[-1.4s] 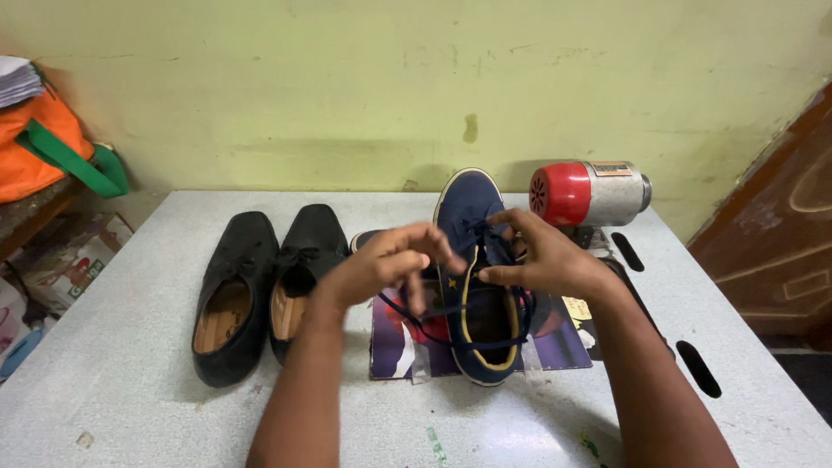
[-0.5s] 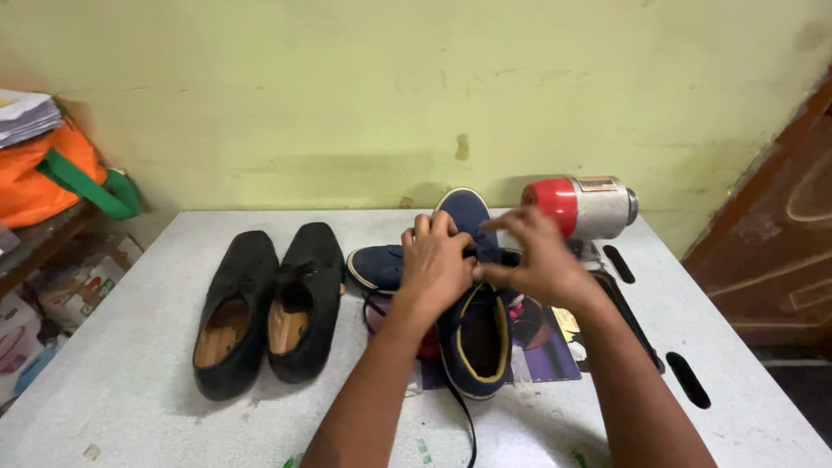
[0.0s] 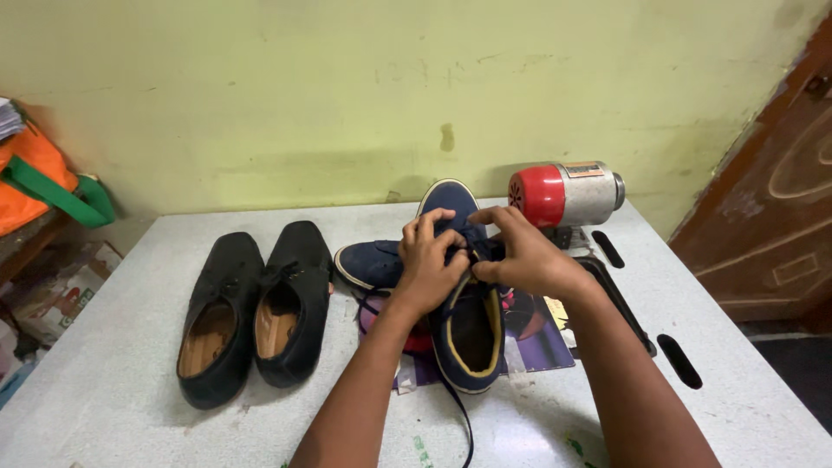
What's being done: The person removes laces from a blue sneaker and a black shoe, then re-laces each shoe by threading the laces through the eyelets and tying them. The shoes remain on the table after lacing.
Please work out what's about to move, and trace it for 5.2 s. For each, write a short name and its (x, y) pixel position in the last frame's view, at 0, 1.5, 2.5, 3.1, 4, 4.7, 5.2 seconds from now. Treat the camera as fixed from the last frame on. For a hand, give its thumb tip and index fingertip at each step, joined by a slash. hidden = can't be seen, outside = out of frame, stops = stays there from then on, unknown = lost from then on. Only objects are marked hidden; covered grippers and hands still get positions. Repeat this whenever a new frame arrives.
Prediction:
navy blue sneaker: (463, 289) (454, 281) (453, 280) (447, 278) (452, 276) (453, 279) (456, 297)
navy shoelace: (465, 250) (449, 252) (450, 248) (376, 229) (378, 256) (443, 243) (478, 252)
left hand: (462, 257)/(460, 248) (447, 243)/(424, 192) (443, 244)/(440, 237) (270, 215)/(254, 213) (328, 198)/(330, 197) (437, 256)/(427, 254) (470, 253)/(472, 238)
right hand: (479, 272)/(474, 218) (461, 261)/(478, 246) (460, 256)/(471, 240) (465, 252)/(465, 232) (469, 251)/(473, 226) (467, 252)/(479, 228) (478, 267)/(462, 247)

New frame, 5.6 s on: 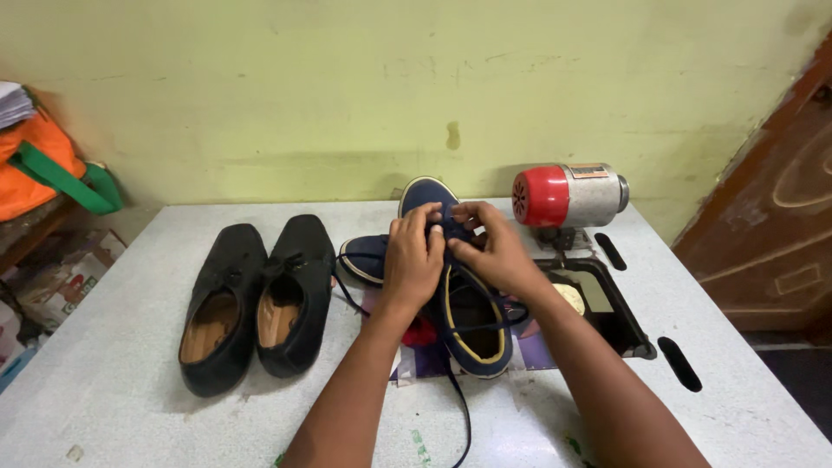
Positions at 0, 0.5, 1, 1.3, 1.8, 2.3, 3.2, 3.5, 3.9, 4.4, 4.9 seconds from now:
navy blue sneaker: (458, 278) (455, 275) (455, 280) (455, 286) (456, 285) (447, 293) (460, 293) stops
navy shoelace: (449, 234) (435, 237) (436, 236) (446, 261) (443, 236) (434, 238) (449, 232) (446, 234) (454, 237) (443, 241) (430, 231)
left hand: (439, 227)/(436, 202) (411, 228)/(415, 214) (425, 249)/(419, 218) (447, 244)/(443, 217) (431, 227)/(429, 223) (431, 213)/(435, 206) (436, 218)/(434, 219) (448, 227)/(451, 219) (430, 224)/(431, 220) (418, 229)/(418, 222) (418, 206)/(421, 205)
right hand: (456, 246)/(458, 214) (449, 252)/(467, 227) (451, 253)/(444, 222) (451, 244)/(438, 225) (452, 218)/(461, 208) (429, 253)/(436, 251) (450, 236)/(469, 215) (444, 243)/(448, 225) (441, 237)/(453, 223) (447, 243)/(448, 241) (437, 251)/(440, 237)

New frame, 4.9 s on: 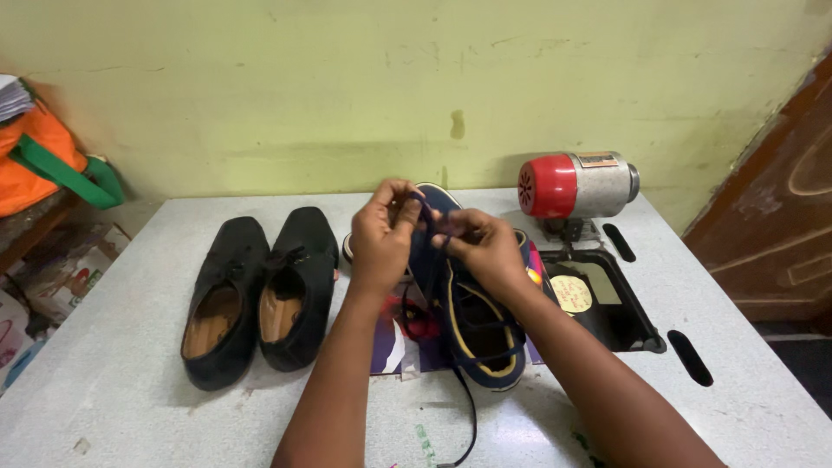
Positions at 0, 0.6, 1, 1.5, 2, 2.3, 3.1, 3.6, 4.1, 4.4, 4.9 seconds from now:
navy shoelace: (434, 221) (448, 229) (470, 238) (455, 233) (451, 244) (453, 242) (458, 242) (441, 241) (433, 231) (450, 242) (432, 228)
left hand: (422, 196)/(424, 195) (427, 217)/(429, 205) (441, 235)/(470, 214) (443, 236)/(439, 233) (446, 239)/(441, 235) (443, 237)/(437, 234) (458, 235)/(448, 230) (430, 220)/(421, 196) (392, 189)/(383, 194) (442, 229)/(438, 213) (387, 192)/(382, 194)
right hand: (442, 242)/(445, 227) (467, 230)/(463, 211) (476, 238)/(467, 223) (587, 193)/(582, 195) (470, 306)/(454, 245) (469, 302)/(464, 250) (471, 301)/(477, 260) (475, 299)/(483, 266) (476, 299)/(486, 266) (473, 300)/(485, 266) (473, 298)/(488, 271)

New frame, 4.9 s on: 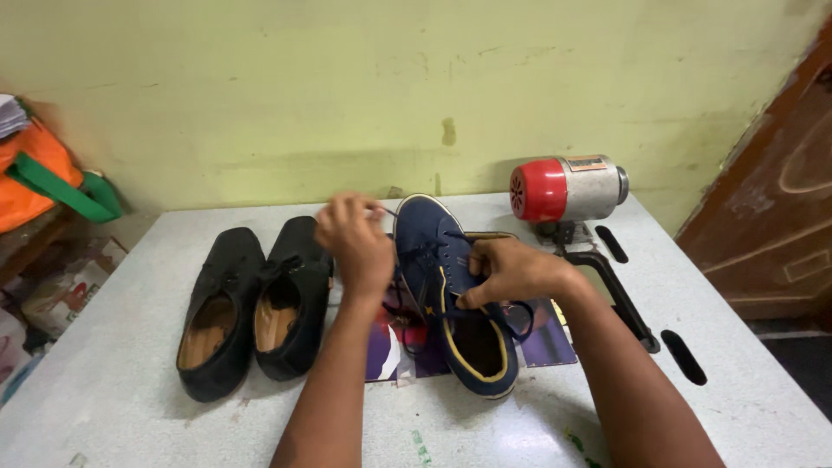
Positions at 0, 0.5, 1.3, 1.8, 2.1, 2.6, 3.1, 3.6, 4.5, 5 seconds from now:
navy blue sneaker: (455, 295) (450, 294) (452, 295) (443, 261) (439, 270) (447, 285) stops
navy shoelace: (422, 238) (377, 243) (484, 317) (484, 317) (484, 317) (437, 247) (443, 224) (432, 237) (426, 237) (430, 231)
left hand: (377, 204)/(373, 206) (342, 206)/(326, 190) (420, 270)/(379, 215) (418, 251)/(418, 206) (432, 276)/(406, 211) (435, 277)/(392, 219) (415, 276)/(405, 228) (422, 274)/(406, 225) stops
right hand: (466, 306)/(480, 279) (464, 308)/(481, 284) (465, 307)/(469, 261) (485, 271)/(491, 250) (456, 266)/(458, 223) (438, 225)/(437, 221) (451, 205)/(458, 188) (437, 224)/(434, 216) (438, 226)/(437, 210) (434, 235)/(429, 221)

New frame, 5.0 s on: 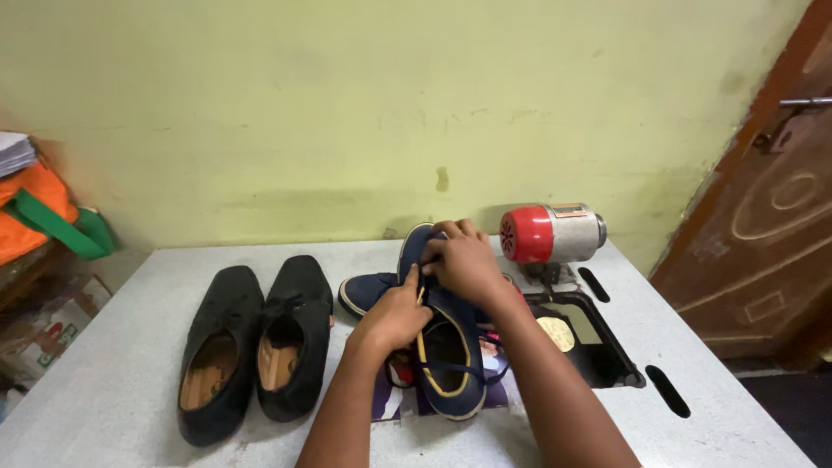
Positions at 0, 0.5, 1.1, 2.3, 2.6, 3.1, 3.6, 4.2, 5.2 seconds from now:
navy blue sneaker: (442, 321) (441, 318) (441, 319) (439, 319) (442, 320) (437, 317) (442, 318) (431, 325) (429, 357)
navy shoelace: (429, 269) (456, 245) (458, 248) (442, 261) (449, 259) (451, 264) (403, 310) (400, 269) (405, 280)
left hand: (423, 312)/(406, 266) (420, 311)/(406, 262) (420, 313)/(406, 263) (421, 313)/(406, 262) (435, 304)/(417, 256) (438, 283)/(441, 250) (441, 281)/(436, 255) (429, 266)/(416, 241) (412, 260)/(422, 244)
right hand: (432, 273)/(427, 260) (494, 226)/(499, 221) (501, 225)/(498, 221) (454, 245)/(450, 236) (461, 255)/(471, 241) (455, 257)/(462, 250) (413, 280)/(416, 282) (422, 239)/(427, 236) (423, 264)/(418, 253)

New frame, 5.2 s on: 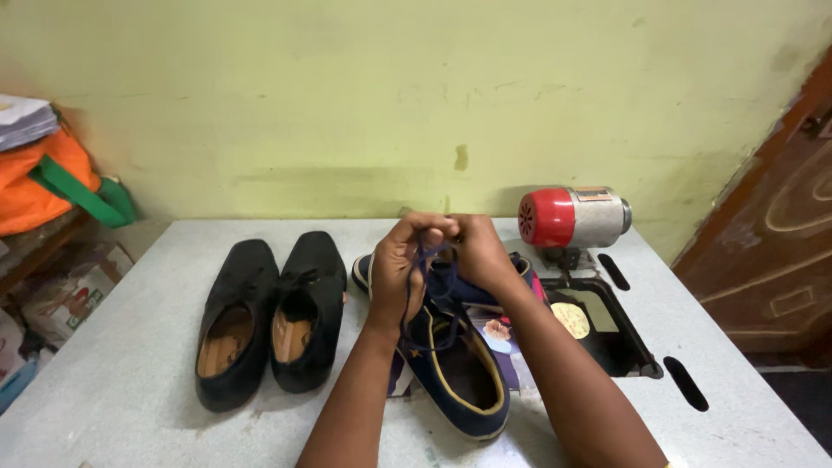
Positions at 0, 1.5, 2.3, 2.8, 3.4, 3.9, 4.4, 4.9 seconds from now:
navy blue sneaker: (446, 338) (445, 335) (445, 349) (437, 348) (428, 345) (431, 348) (439, 345) (439, 345)
navy shoelace: (425, 260) (417, 284) (440, 314) (459, 278) (464, 273) (444, 288) (453, 302) (450, 335)
left hand: (435, 240)/(445, 224) (417, 282)/(416, 265) (439, 287)/(428, 282) (442, 254)/(479, 262) (449, 257)/(464, 270) (442, 248)/(447, 250) (432, 305)/(452, 323) (444, 332)/(441, 330)
right hand: (443, 245)/(438, 233) (427, 293)/(449, 271) (468, 329)/(472, 317) (470, 258)/(469, 249) (506, 268)/(491, 225) (464, 294)/(453, 272) (486, 312)/(477, 290) (473, 338)/(459, 331)

